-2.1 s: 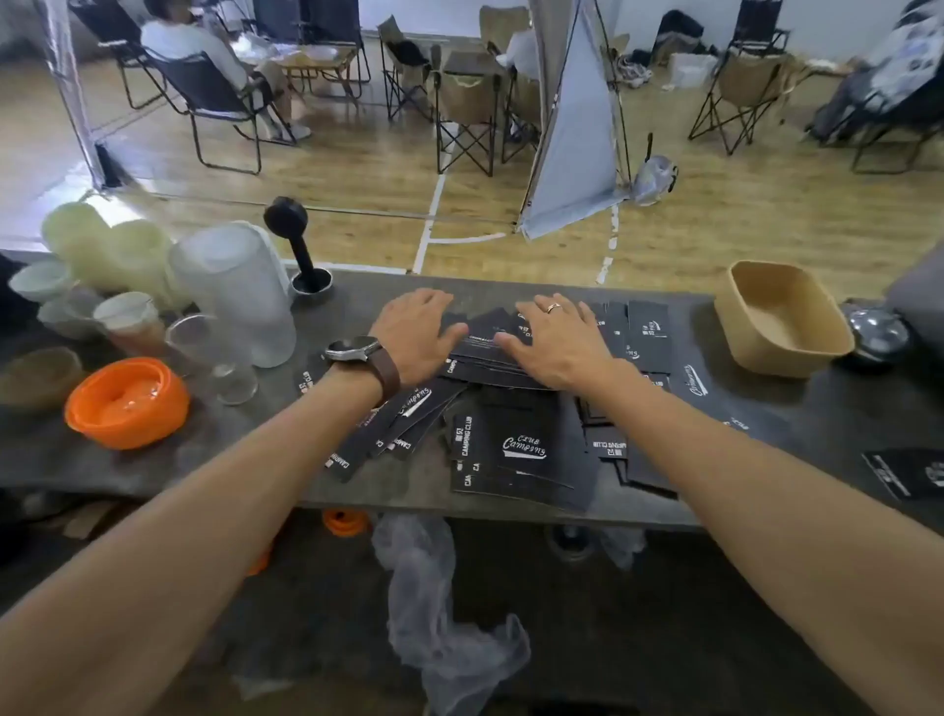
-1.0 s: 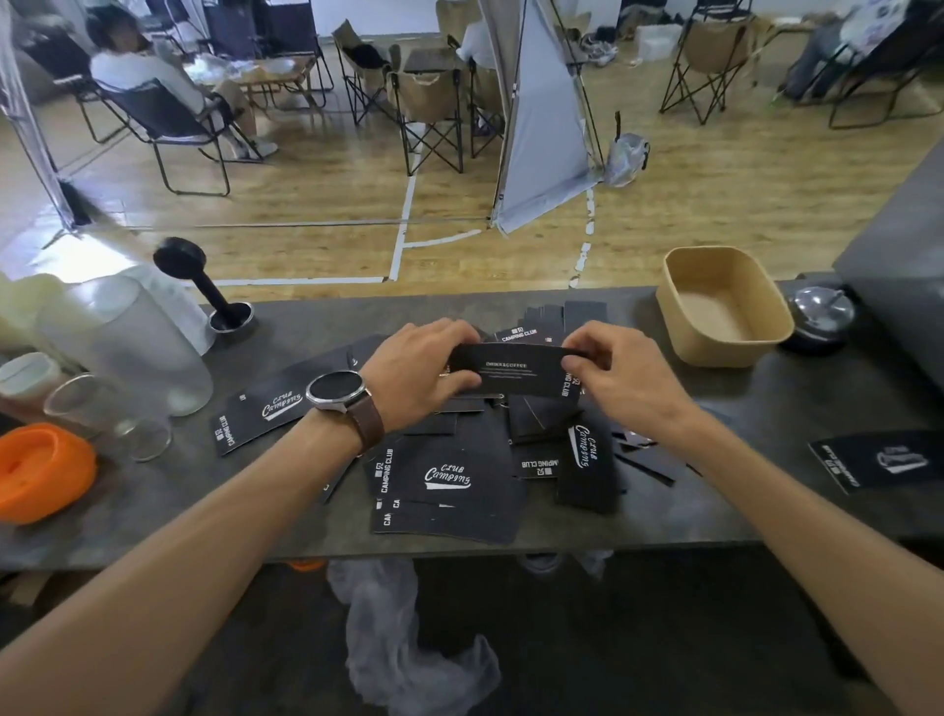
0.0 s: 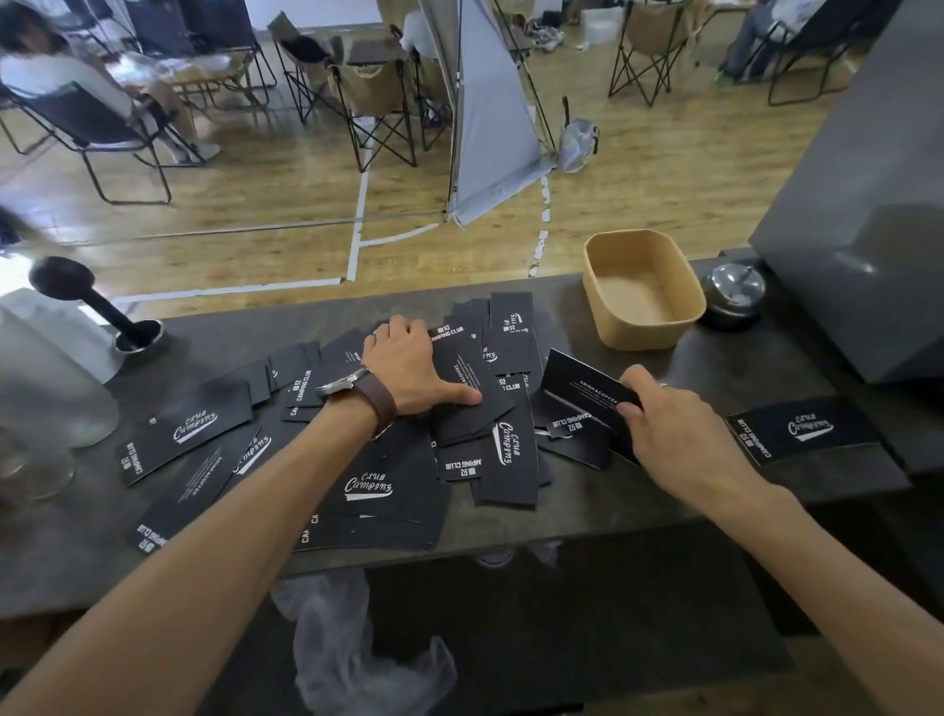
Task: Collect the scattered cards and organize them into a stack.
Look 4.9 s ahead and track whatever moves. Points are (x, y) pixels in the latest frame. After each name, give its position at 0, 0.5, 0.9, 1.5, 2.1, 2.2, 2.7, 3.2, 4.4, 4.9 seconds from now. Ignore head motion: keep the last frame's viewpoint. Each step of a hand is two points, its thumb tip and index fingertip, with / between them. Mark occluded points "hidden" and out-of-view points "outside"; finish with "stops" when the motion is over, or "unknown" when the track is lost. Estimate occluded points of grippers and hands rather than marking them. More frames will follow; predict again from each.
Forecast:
stack of black cards: (593, 397) (608, 386) (619, 420) (617, 428) (614, 409) (605, 406) (627, 427) (617, 433) (620, 436) (624, 448)
black printed card: (465, 376) (579, 377) hidden hidden hidden hidden hidden hidden hidden hidden
black printed card: hidden (357, 379) (357, 379) (391, 381) (465, 371) (530, 409) hidden hidden hidden hidden
black printed card: hidden hidden (471, 380) (471, 380) (471, 380) (471, 380) (471, 380) (465, 378) (594, 416) hidden
left hand: (480, 396)/(424, 334) (552, 382)/(577, 355) (605, 420)/(613, 395) (388, 364)/(395, 340) (422, 372)/(428, 337) (482, 403)/(495, 391) (479, 362)/(469, 324) (458, 362)/(451, 323) (559, 412)/(576, 414) (585, 440)/(576, 406)
right hand: (621, 405)/(628, 401) (638, 401)/(643, 398) (618, 432)/(613, 413) (641, 443)/(643, 437) (633, 429)/(644, 437) (630, 417)/(642, 436) (649, 453)/(655, 440) (635, 452)/(643, 443) (645, 478)/(649, 464) (656, 471)/(656, 459)

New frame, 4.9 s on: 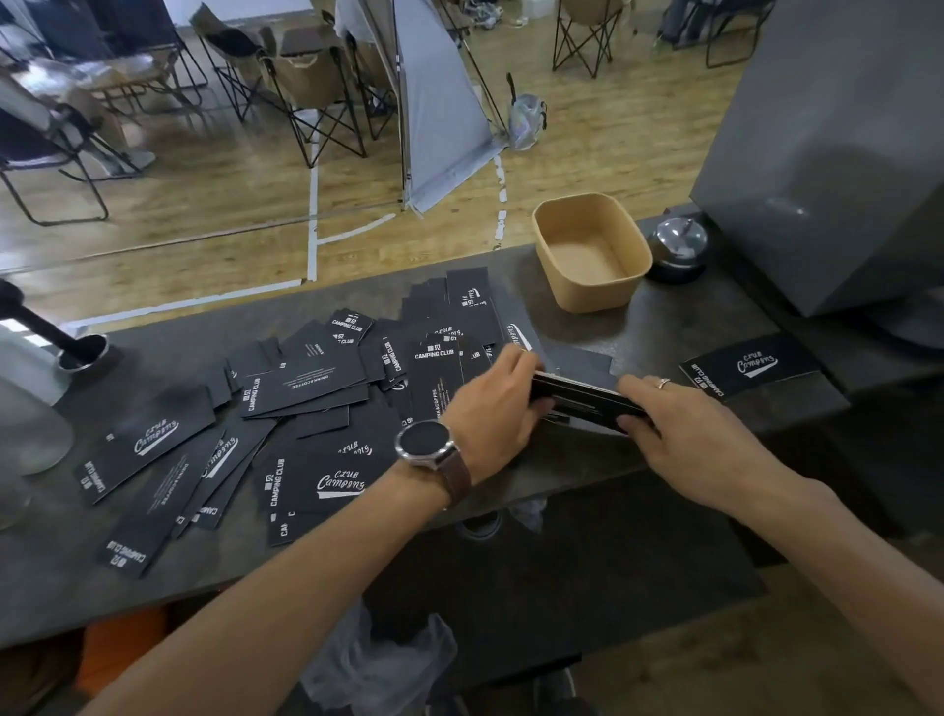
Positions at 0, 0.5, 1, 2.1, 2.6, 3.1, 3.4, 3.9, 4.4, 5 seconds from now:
black printed card: (438, 391) (442, 375) (442, 349) hidden hidden hidden hidden hidden hidden hidden
black printed card: hidden hidden hidden (417, 386) (414, 359) (430, 357) (569, 407) hidden hidden hidden
black printed card: hidden hidden hidden hidden hidden hidden (389, 366) (405, 341) (376, 340) (579, 402)
left hand: (550, 399)/(538, 367) (473, 375)/(433, 375) (419, 370)/(404, 358) (452, 418)/(384, 403) (395, 384)/(365, 376) (381, 368)/(376, 364) (527, 406)/(514, 403) (444, 370)/(410, 357) (373, 385)/(330, 347) (529, 406)/(536, 397)
right hand: (619, 419)/(617, 407) (618, 417)/(622, 404) (616, 419)/(620, 404) (621, 423)/(629, 412) (621, 426)/(631, 415) (622, 427)/(631, 414) (609, 452)/(622, 427) (621, 425)/(634, 415) (621, 424)/(631, 412) (610, 441)/(625, 419)

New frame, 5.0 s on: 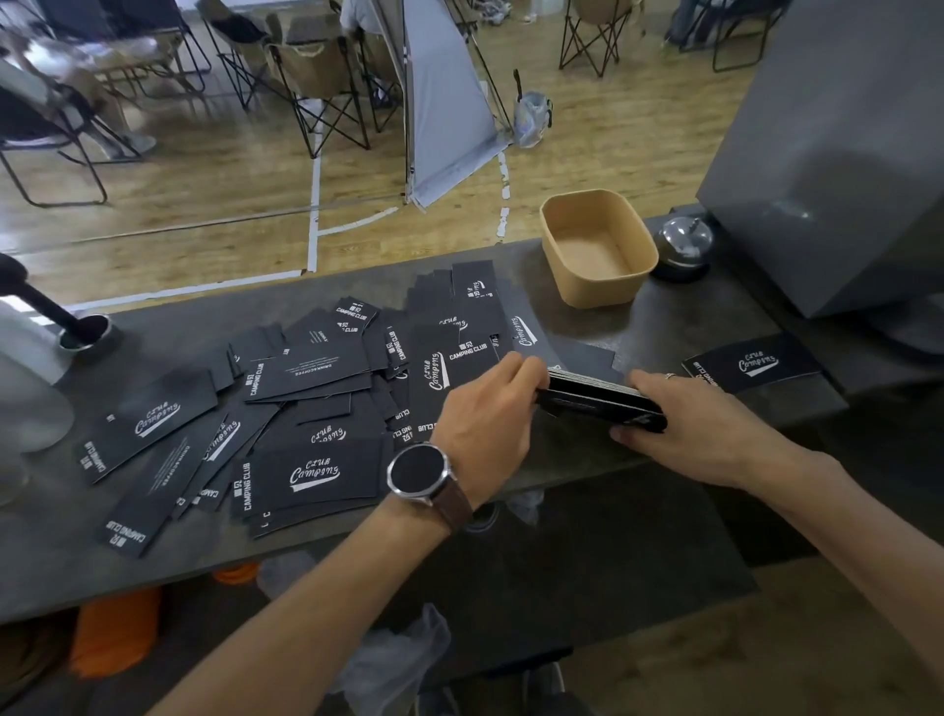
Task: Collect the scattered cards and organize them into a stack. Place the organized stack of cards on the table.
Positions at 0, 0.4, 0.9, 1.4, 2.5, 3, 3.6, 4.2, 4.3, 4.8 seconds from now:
stack of black cards: (597, 402) (602, 401) (605, 400) (618, 397) (648, 364) (714, 369) (760, 355) (756, 362) stops
left hand: (531, 396)/(539, 387) (582, 395)/(558, 376) (585, 395)/(561, 379) (576, 393)/(548, 382) (683, 345)/(663, 362) (757, 346)/(727, 359) (719, 387)/(714, 360) (747, 384)/(720, 355) stops
right hand: (611, 434)/(626, 413) (635, 425)/(628, 408) (628, 415)/(625, 401) (660, 415)/(665, 402) (664, 439)/(665, 419) (776, 351)/(819, 344) (823, 340)/(843, 329) (809, 374)/(799, 347) (809, 375)/(798, 347) (803, 385)/(777, 345)

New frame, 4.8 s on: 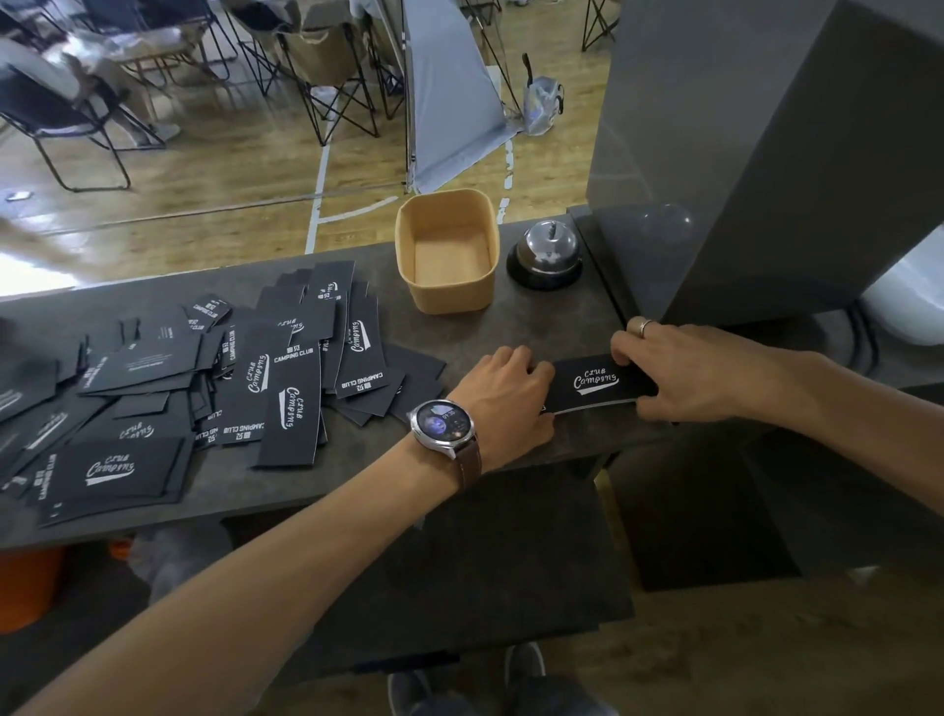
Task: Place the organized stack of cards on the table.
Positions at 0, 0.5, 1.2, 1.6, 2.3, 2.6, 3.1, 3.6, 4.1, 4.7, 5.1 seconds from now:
stack of black cards: (289, 409) (283, 390) (298, 377) (366, 380) (324, 401) (343, 419) (355, 416) (353, 416) (355, 414) (355, 412) (339, 421)
black printed card: (257, 375) (257, 375) (257, 375) (262, 375) (310, 421) hidden hidden hidden hidden hidden hidden
black printed card: hidden hidden hidden hidden (233, 329) (233, 329) (269, 326) (258, 327) (223, 363) (200, 375) (311, 427)
left hand: (557, 409)/(542, 375) (324, 431)/(277, 430) (277, 423)/(240, 422) (272, 406)/(217, 393) (278, 411)/(251, 411) (304, 416)/(279, 385) (259, 340)/(249, 305) (251, 352)/(238, 310) (212, 374)/(214, 350) (198, 385)/(207, 359) (312, 433)/(313, 375)
right hand: (630, 409)/(613, 363) (426, 400)/(434, 397) (333, 383)/(336, 379) (402, 388)/(401, 385) (362, 425)/(347, 423) (377, 432)/(380, 429) (388, 429)/(391, 421) (389, 430)/(391, 423) (387, 428)/(388, 421) (387, 426)/(392, 421) (369, 440)/(383, 435)

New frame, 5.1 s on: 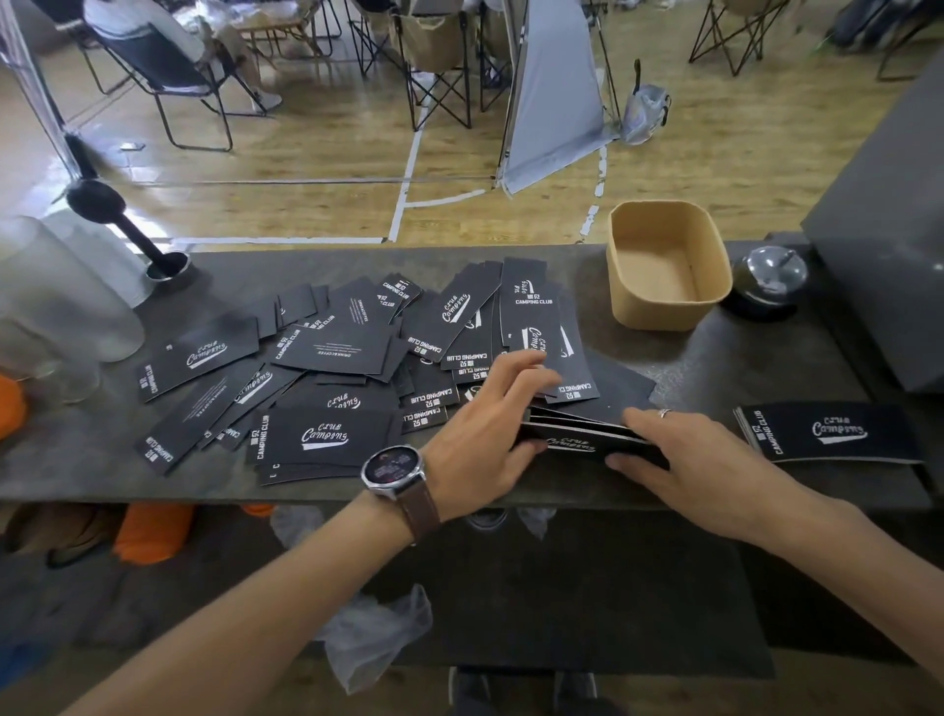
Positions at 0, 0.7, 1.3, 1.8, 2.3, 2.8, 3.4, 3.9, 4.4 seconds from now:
stack of black cards: (587, 435) (601, 433) (608, 429) (611, 427) (615, 432) (610, 433) (611, 433) (611, 430) (608, 440)
black printed card: (533, 337) (533, 337) (536, 339) (535, 333) (564, 422) hidden hidden hidden hidden
black printed card: (454, 309) (454, 309) (454, 309) (454, 309) (454, 309) (454, 309) (455, 308) (498, 322) (597, 441)
left hand: (539, 440)/(553, 381) (554, 430)/(565, 418) (545, 343)/(541, 284) (505, 286)/(500, 291) (493, 419)/(469, 430) (559, 423)/(528, 433) (461, 341)/(407, 329) (444, 327)/(457, 316) (560, 438)/(562, 402)
right hand: (606, 459)/(633, 457) (617, 441)/(634, 439) (634, 443)/(648, 439) (634, 441)/(653, 437) (628, 462)/(650, 443) (631, 447)/(647, 442) (632, 449)/(645, 441) (631, 446)/(650, 442) (620, 459)/(643, 453)

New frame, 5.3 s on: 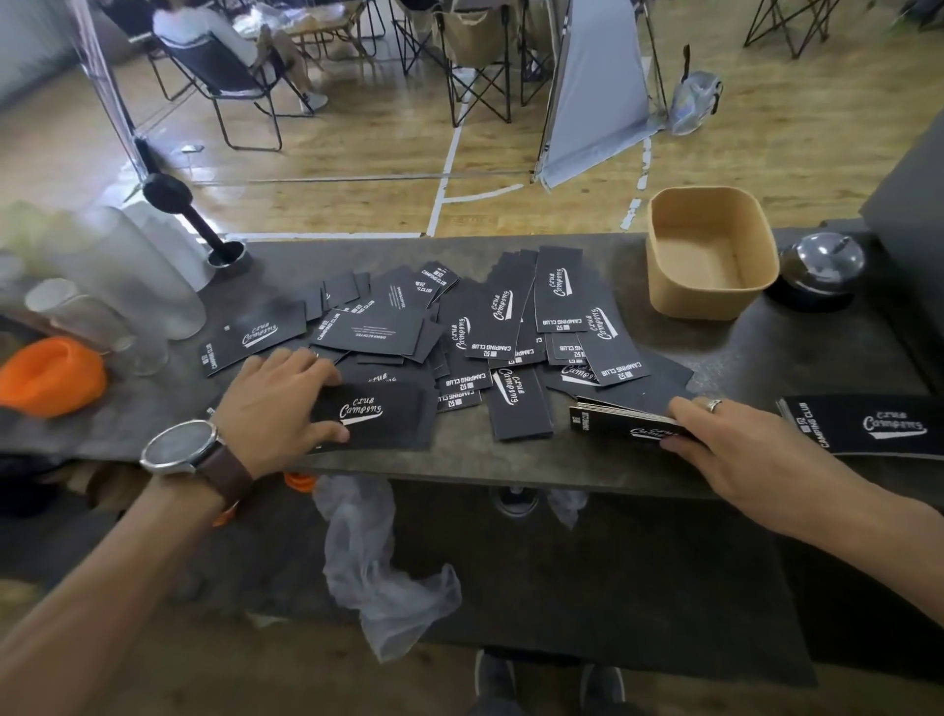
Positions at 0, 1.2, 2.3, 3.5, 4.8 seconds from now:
stack of black cards: (634, 424) (637, 421) (636, 417) (552, 397) (538, 426)
black printed card: (358, 412) (367, 403) (487, 409) hidden hidden
black printed card: hidden hidden hidden (379, 420) (531, 427)
left hand: (344, 442)/(333, 389) (366, 373)/(355, 341) (467, 425)/(473, 399) (324, 442)/(315, 400) (490, 424)/(483, 416)
right hand: (657, 443)/(669, 437) (661, 439)/(686, 439) (661, 434)/(681, 435) (573, 417)/(589, 408) (554, 446)/(570, 431)

